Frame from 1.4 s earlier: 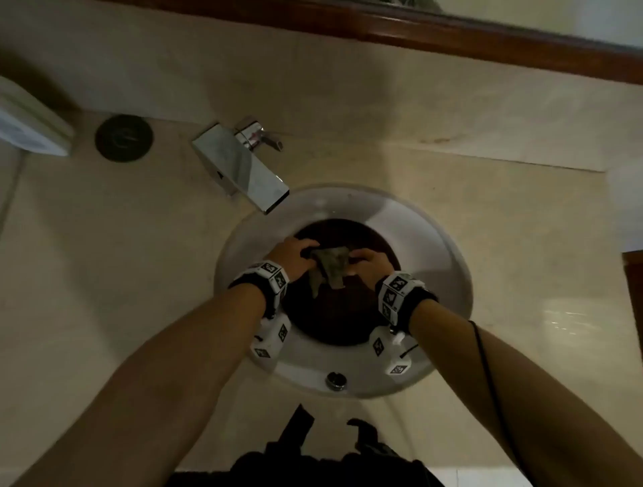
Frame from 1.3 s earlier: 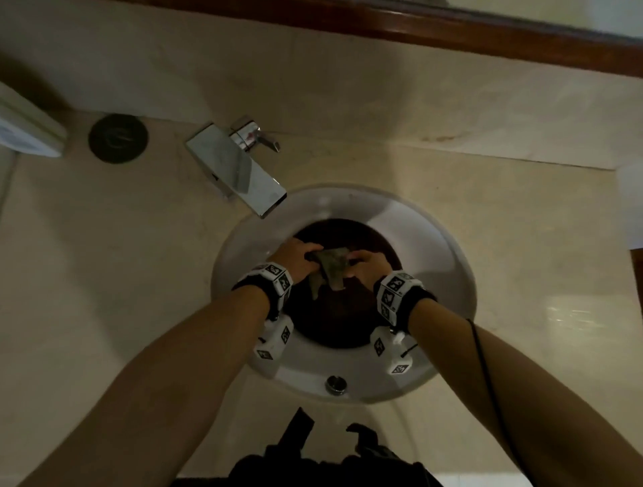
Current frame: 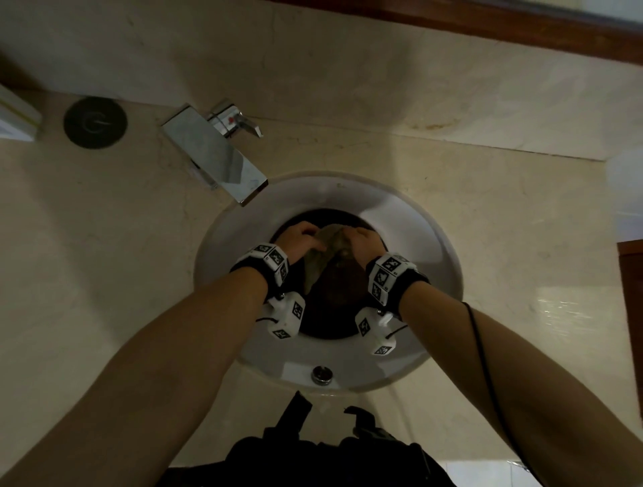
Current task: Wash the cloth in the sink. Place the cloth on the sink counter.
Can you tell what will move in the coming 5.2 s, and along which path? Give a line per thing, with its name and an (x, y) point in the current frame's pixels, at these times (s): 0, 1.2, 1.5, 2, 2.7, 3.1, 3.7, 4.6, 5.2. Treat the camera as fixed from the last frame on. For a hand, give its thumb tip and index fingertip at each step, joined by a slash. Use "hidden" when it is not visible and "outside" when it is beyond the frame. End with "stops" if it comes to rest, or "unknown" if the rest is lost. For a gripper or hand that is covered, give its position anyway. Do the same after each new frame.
olive-grey cloth: (325, 251) (343, 252) (342, 270) (303, 305) (148, 289) (112, 263) (120, 252) (118, 226) (112, 198)
left hand: (327, 246)/(323, 234) (329, 253)/(330, 243) (344, 280)/(346, 253) (295, 299)/(299, 292) (147, 318)/(148, 298) (125, 294)/(109, 282) (57, 241)/(70, 242) (106, 242)/(110, 207) (95, 206)/(85, 171)
right hand: (345, 228)/(340, 235) (361, 219)/(355, 237) (353, 224)/(350, 245) (304, 281)/(303, 265) (125, 266)/(114, 262) (109, 226)/(88, 221) (164, 219)/(157, 215) (131, 245)/(124, 210) (135, 213)/(120, 177)

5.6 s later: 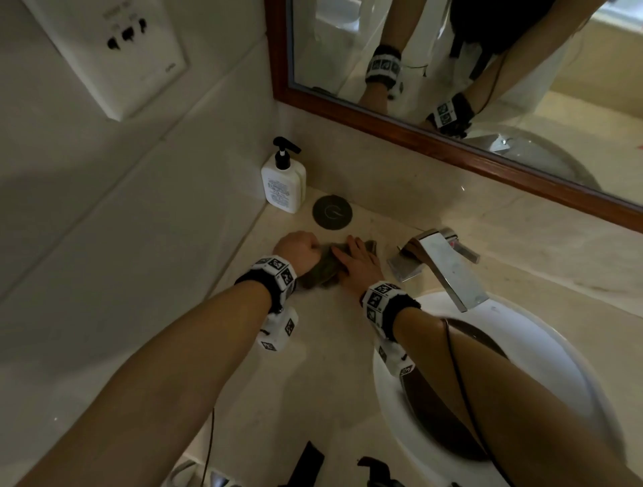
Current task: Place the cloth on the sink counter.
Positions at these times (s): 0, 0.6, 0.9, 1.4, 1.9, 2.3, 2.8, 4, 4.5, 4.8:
olive-grey cloth: (328, 264) (319, 231) (324, 216) (314, 174) (309, 168) (309, 169) (313, 169) (343, 289) (352, 295) (347, 298)
left hand: (321, 247)/(316, 246) (321, 203)/(325, 204) (302, 182)/(300, 180) (278, 177)/(290, 134) (284, 177)/(292, 135) (289, 177)/(293, 136) (290, 187)/(290, 141) (328, 268)/(332, 258) (331, 260)/(329, 264) (321, 266)/(333, 263)
right hand: (338, 270)/(332, 245) (320, 225)/(322, 223) (328, 210)/(328, 207) (322, 172)/(320, 167) (315, 168)/(308, 167) (314, 167)/(308, 166) (324, 168)/(312, 164) (358, 285)/(359, 278) (371, 291)/(373, 293) (363, 290)/(367, 292)

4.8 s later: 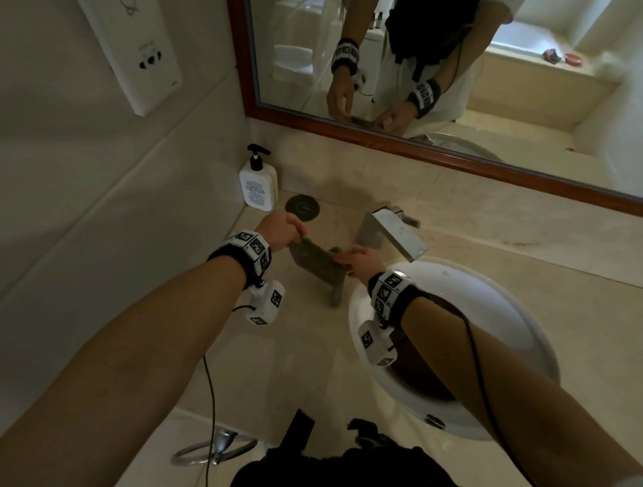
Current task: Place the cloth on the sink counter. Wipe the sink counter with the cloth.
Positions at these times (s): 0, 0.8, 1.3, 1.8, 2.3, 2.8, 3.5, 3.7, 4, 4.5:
olive-grey cloth: (320, 264) (314, 269) (318, 252) (309, 245) (302, 266) (304, 283) (308, 267) (305, 250) (291, 240) (298, 266)
left hand: (296, 240)/(305, 236) (294, 267)/(308, 262) (304, 242)/(302, 243) (298, 232)/(290, 231) (279, 260)/(292, 256) (291, 287)/(297, 275) (302, 273)/(299, 247) (300, 257)/(294, 235) (287, 249)/(281, 226) (293, 275)/(299, 254)
right hand: (332, 256)/(336, 258) (324, 260)/(323, 254) (329, 239)/(333, 236) (327, 228)/(331, 233) (324, 258)/(324, 258) (316, 301)/(312, 277) (312, 284)/(318, 260) (307, 264)/(314, 246) (296, 252)/(299, 236) (296, 282)/(305, 261)

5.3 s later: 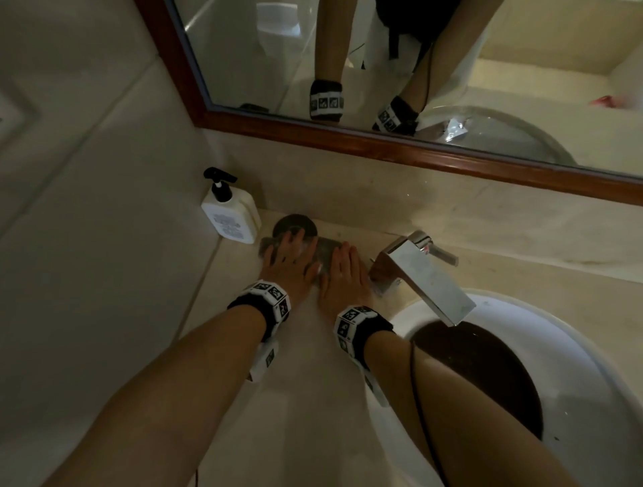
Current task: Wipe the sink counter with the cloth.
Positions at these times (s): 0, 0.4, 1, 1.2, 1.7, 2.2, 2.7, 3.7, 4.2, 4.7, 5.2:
olive-grey cloth: (318, 255) (310, 265) (266, 339) (268, 311) (259, 266) (246, 338) (306, 377) (264, 291) (228, 407) (305, 404) (314, 312)
left hand: (316, 266)/(314, 237) (310, 272)/(307, 244) (263, 360)/(260, 317) (266, 323)/(261, 291) (256, 278)/(247, 250) (248, 358)/(240, 321) (305, 397)/(304, 355) (264, 307)/(256, 275) (230, 431)/(222, 386) (308, 427)/(303, 381) (314, 329)/(309, 294)
right hand: (321, 268)/(337, 248) (314, 288)/(317, 262) (266, 376)/(272, 330) (269, 341)/(277, 316) (257, 291)/(258, 269) (245, 368)/(254, 330) (312, 404)/(319, 365) (269, 310)/(268, 281) (233, 438)/(234, 396) (315, 438)/(318, 394) (320, 341)/(322, 303)

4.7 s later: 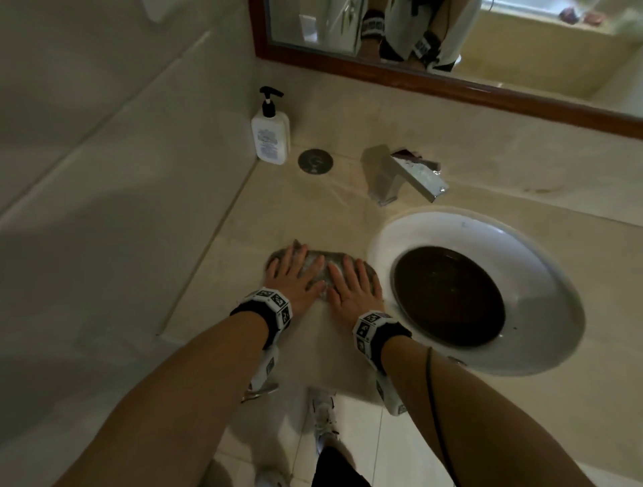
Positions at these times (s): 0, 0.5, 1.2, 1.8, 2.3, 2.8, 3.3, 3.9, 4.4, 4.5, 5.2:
olive-grey cloth: (323, 267) (331, 212) (257, 251) (289, 295) (324, 238) (310, 213) (259, 264) (255, 313) (321, 262) (330, 250) (331, 222)
left hand: (324, 282)/(320, 256) (330, 224)/(326, 202) (251, 265)/(248, 241) (289, 313)/(285, 282) (320, 244)/(313, 220) (306, 218)/(299, 198) (257, 271)/(249, 246) (255, 323)/(248, 290) (318, 271)/(311, 245) (326, 259)/(319, 233) (329, 229)/(327, 210)
right hand: (329, 287)/(332, 261) (335, 225)/(336, 208) (260, 269)/(262, 246) (296, 315)/(299, 288) (332, 245)/(339, 228) (316, 224)/(320, 205) (262, 278)/(267, 254) (262, 332)/(269, 300) (322, 277)/(337, 253) (331, 263)/(345, 240) (335, 236)/(339, 215)

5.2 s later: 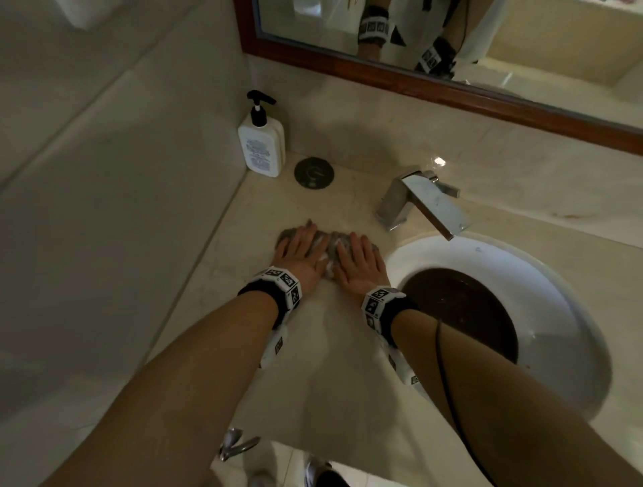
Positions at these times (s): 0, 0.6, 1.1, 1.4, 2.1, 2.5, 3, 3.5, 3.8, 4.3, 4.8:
olive-grey cloth: (330, 248) (320, 333) (335, 344) (342, 292) (351, 236) (328, 288) (303, 387) (300, 371) (291, 306) (257, 262) (232, 323)
left hand: (327, 258)/(326, 233) (317, 346)/(315, 310) (331, 358)/(332, 320) (343, 303)/(343, 272) (351, 247)/(348, 221) (328, 300)/(324, 268) (298, 402)/(296, 357) (296, 383)/(295, 342) (288, 317)/(285, 284) (247, 274)/(242, 247) (224, 337)/(217, 302)
right hand: (334, 266)/(339, 239) (322, 362)/(333, 322) (335, 372)/(343, 336) (347, 316)/(353, 287) (353, 258)/(363, 233) (334, 309)/(346, 279) (302, 416)/(314, 375) (298, 398)/(309, 358) (290, 328)/(298, 295) (262, 274)/(268, 248) (234, 338)/(243, 305)

